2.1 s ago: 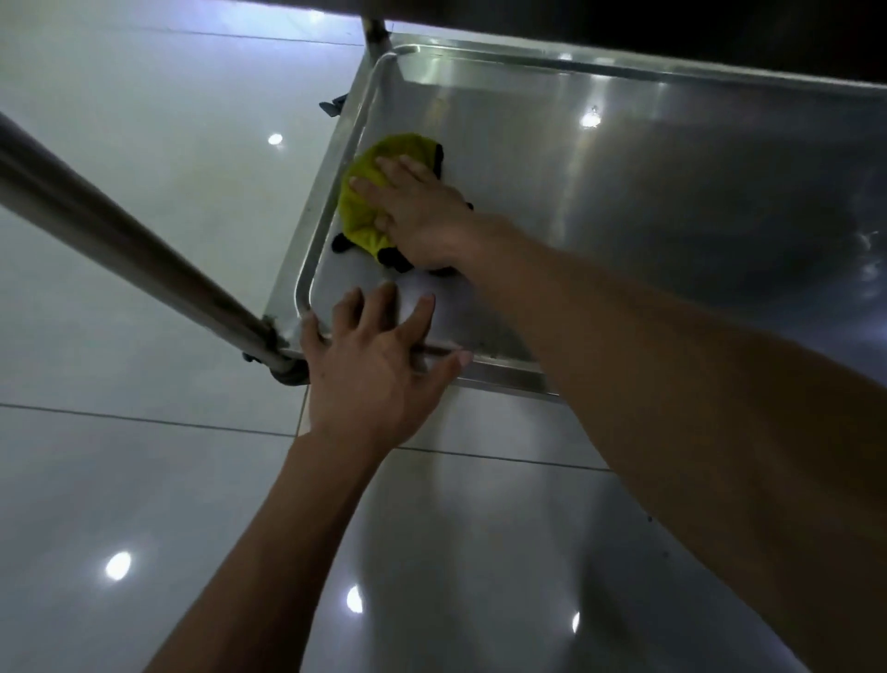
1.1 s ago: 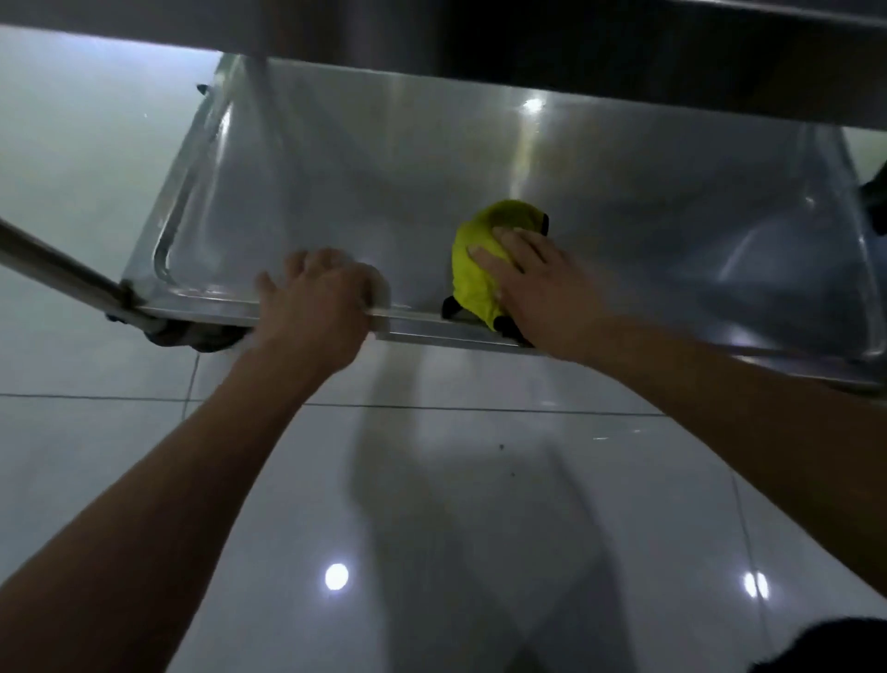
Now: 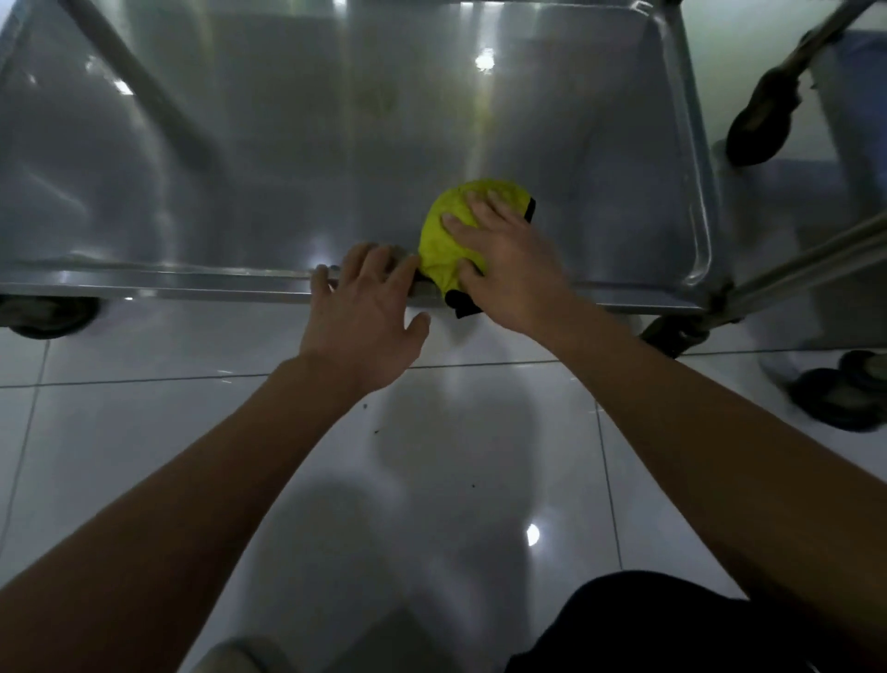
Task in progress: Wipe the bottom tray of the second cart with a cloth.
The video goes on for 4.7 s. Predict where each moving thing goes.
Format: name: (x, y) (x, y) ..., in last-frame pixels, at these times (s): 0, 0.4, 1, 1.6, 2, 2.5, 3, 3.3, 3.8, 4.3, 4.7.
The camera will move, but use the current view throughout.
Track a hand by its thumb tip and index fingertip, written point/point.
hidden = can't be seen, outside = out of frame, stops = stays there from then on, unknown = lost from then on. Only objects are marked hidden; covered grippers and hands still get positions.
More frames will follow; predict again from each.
yellow cloth with black trim: (471, 241) (665, 250) (546, 225) (367, 177) (538, 166) (669, 167) (466, 137) (435, 137) (585, 149) (665, 192) (637, 285)
left hand: (424, 314)/(415, 261) (508, 311)/(496, 278) (385, 269)/(379, 250) (337, 265)/(326, 240) (484, 259)/(472, 229) (517, 251)/(506, 226) (404, 251)/(397, 219) (416, 257)/(400, 224) (503, 262)/(480, 244) (503, 274)/(488, 242) (500, 297)/(485, 247)
right hand: (464, 263)/(450, 216) (653, 265)/(654, 223) (529, 231)/(527, 190) (358, 198)/(343, 154) (527, 182)/(524, 140) (651, 176)/(662, 136) (449, 146)/(446, 110) (421, 151)/(411, 111) (568, 159)/(572, 118) (649, 202)/(658, 159) (602, 300)/(628, 254)

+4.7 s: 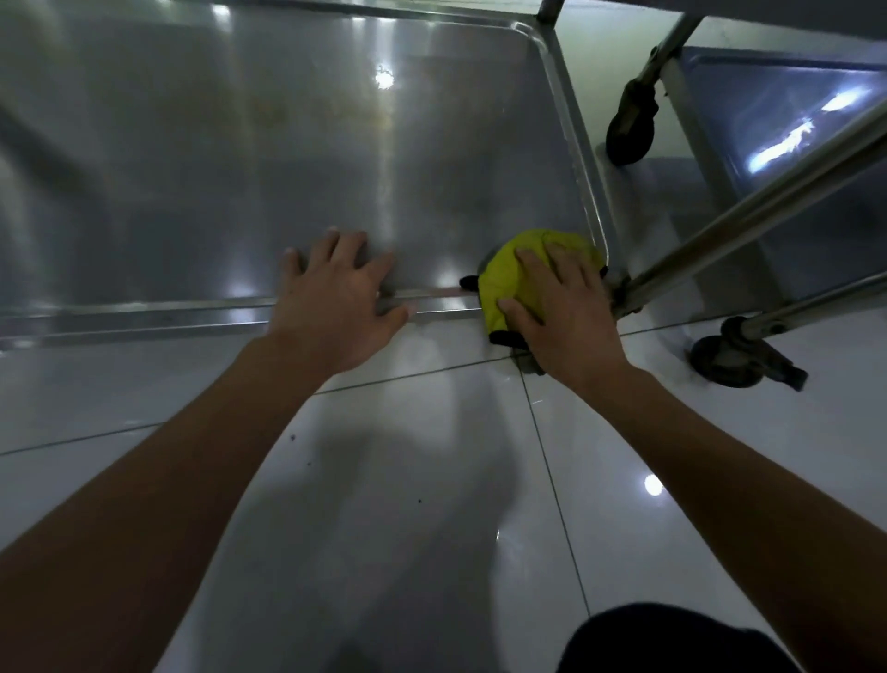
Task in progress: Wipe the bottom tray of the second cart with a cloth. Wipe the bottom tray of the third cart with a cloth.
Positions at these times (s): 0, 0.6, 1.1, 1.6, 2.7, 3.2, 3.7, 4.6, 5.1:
yellow cloth with black trim: (536, 282) (209, 320) outside hidden hidden hidden hidden hidden hidden
left hand: (408, 309)/(388, 261) (48, 392)/(41, 350) unknown
right hand: (507, 300)/(525, 253) (223, 352)/(183, 302) outside unknown

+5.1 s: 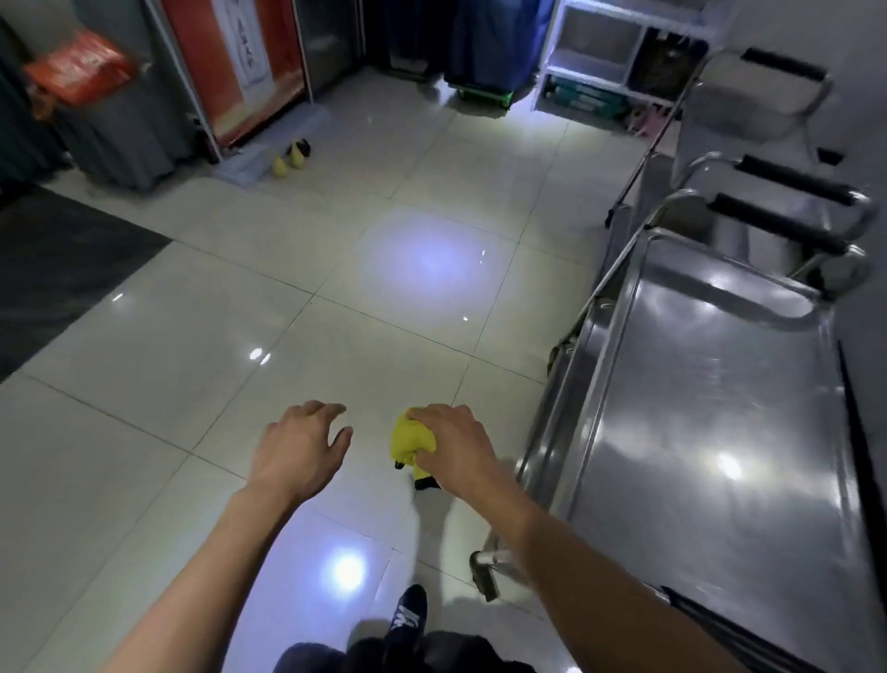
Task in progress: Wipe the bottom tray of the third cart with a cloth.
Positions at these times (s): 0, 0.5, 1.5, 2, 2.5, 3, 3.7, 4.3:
yellow cloth with black trim: (413, 445) (445, 332) (543, 300) (524, 287) (509, 316) (507, 359) (552, 385) (543, 373)
left hand: (347, 425)/(340, 405) (378, 289)/(381, 281) (537, 242)/(545, 246) (528, 239)/(534, 250) (509, 269)/(514, 277) (520, 318)/(530, 324) (556, 347)/(564, 350) (546, 334)/(554, 336)
right hand: (413, 454)/(407, 417) (442, 340)/(443, 321) (536, 301)/(552, 297) (512, 284)/(533, 289) (501, 313)/(519, 318) (502, 356)/(518, 362) (546, 386)/(561, 388) (540, 369)/(553, 375)

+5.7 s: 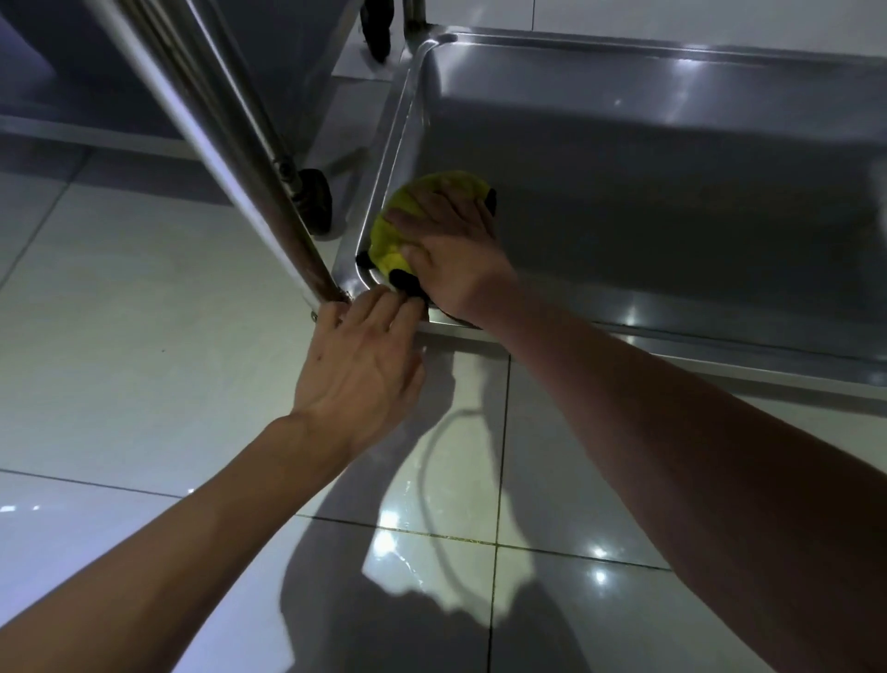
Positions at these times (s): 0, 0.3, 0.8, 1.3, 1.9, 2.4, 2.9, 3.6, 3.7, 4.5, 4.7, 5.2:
yellow cloth with black trim: (427, 226) (441, 232) (670, 274) (825, 282) (741, 246) (536, 200) (475, 184) (835, 221) (851, 224) (607, 159) (498, 141) (534, 140)
left hand: (410, 354)/(409, 314) (410, 366)/(415, 314) (583, 362)/(586, 327) (604, 324)/(636, 303) (565, 299)/(572, 266) (478, 301)/(483, 264) (477, 305)/(474, 269) (700, 273)/(677, 252) (699, 274)/(682, 250) (528, 251)/(505, 235) (523, 246)/(503, 225) (518, 250)/(499, 237)
right hand: (410, 248)/(390, 211) (426, 251)/(405, 215) (656, 295)/(646, 253) (813, 291)/(808, 248) (724, 265)/(727, 217) (518, 232)/(507, 185) (464, 205)/(445, 165) (814, 228)/(815, 191) (834, 225)/(834, 191) (587, 177)/(583, 136) (479, 158)/(472, 121) (526, 151)/(516, 111)

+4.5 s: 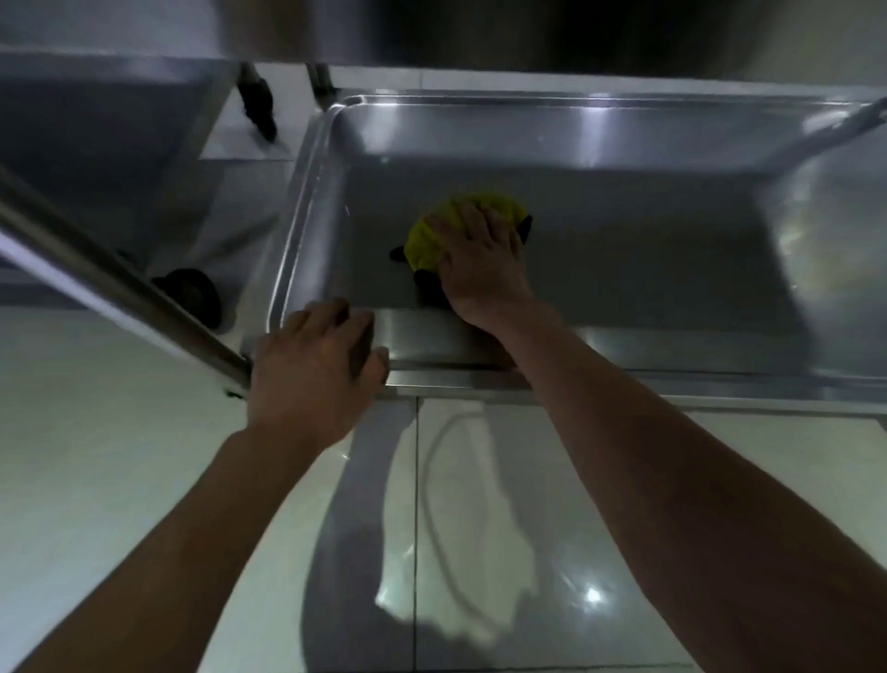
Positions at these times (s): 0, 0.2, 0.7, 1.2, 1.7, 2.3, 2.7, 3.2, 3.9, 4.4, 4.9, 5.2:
yellow cloth with black trim: (460, 240) (348, 233) (385, 227) (647, 227) (703, 342) (664, 334) (714, 317) outside (806, 275) (700, 257) outside outside
left hand: (377, 354)/(359, 334) (369, 351)/(356, 324) (367, 354)/(354, 336) (620, 370)/(600, 331) (615, 394)/(607, 346) (600, 405)/(595, 334) (690, 366)/(619, 356) outside/(883, 351) (711, 345)/(691, 338) (701, 350)/(684, 334) outside/(875, 316) outside/(883, 318)
right hand: (442, 260)/(434, 219) (328, 254)/(320, 215) (377, 241)/(363, 201) (630, 241)/(626, 201) (689, 358)/(681, 316) (647, 348)/(636, 299) (712, 339)/(685, 293) outside (788, 299)/(779, 249) (692, 278)/(668, 240) outside outside

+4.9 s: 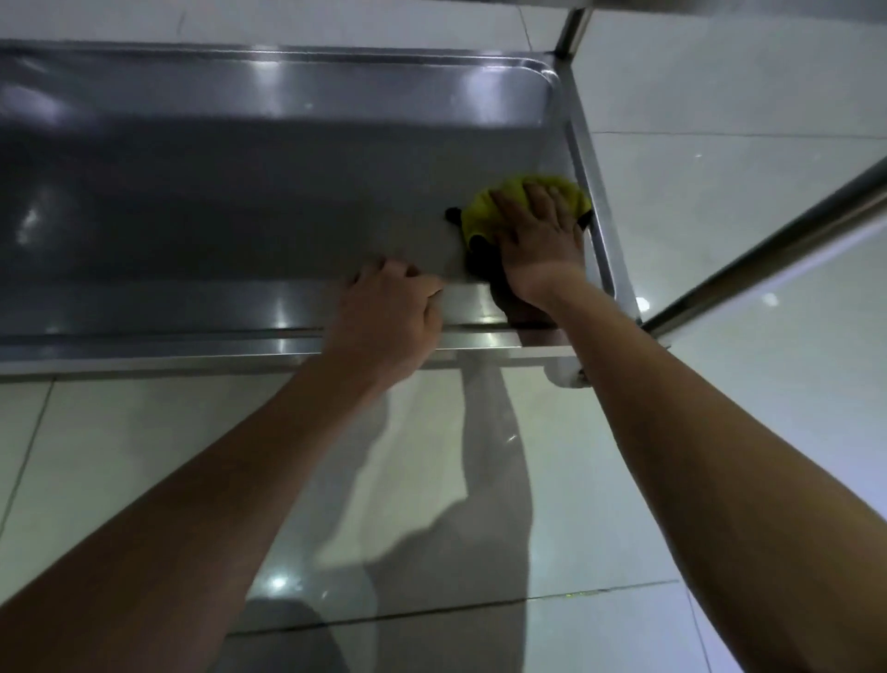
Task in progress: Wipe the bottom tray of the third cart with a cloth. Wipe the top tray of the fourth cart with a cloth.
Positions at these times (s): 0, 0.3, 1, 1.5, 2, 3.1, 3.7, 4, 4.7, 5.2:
yellow cloth with black trim: (518, 219) (568, 221) (340, 191) (244, 183) (496, 163) (510, 337) outside hidden hidden hidden
left hand: (430, 297)/(438, 282) (445, 292)/(454, 283) (250, 306)/(250, 283) (243, 302)/(247, 262) (450, 332)/(430, 295) (381, 349)/(383, 296) outside unknown
right hand: (503, 231)/(501, 189) (547, 231)/(547, 189) (327, 210)/(316, 167) (236, 202)/(212, 167) (483, 182)/(479, 143) (505, 358)/(511, 309) outside unknown

